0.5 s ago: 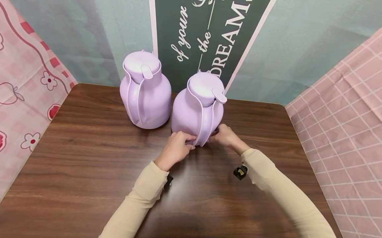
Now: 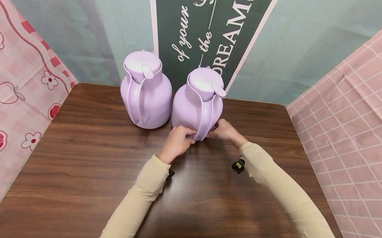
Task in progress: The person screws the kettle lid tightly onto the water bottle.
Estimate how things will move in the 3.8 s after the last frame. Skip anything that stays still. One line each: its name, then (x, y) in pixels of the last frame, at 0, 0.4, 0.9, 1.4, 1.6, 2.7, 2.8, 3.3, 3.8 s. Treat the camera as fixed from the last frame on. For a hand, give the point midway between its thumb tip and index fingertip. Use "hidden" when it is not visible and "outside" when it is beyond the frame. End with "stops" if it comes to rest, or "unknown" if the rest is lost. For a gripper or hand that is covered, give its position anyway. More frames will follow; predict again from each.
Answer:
lilac thermos kettle: (198, 106) (197, 102) (196, 99) (196, 97) stops
left hand: (200, 137) (199, 133) (198, 129) (198, 126) stops
right hand: (212, 133) (212, 130) (211, 128) (211, 126) (211, 125) (210, 122) stops

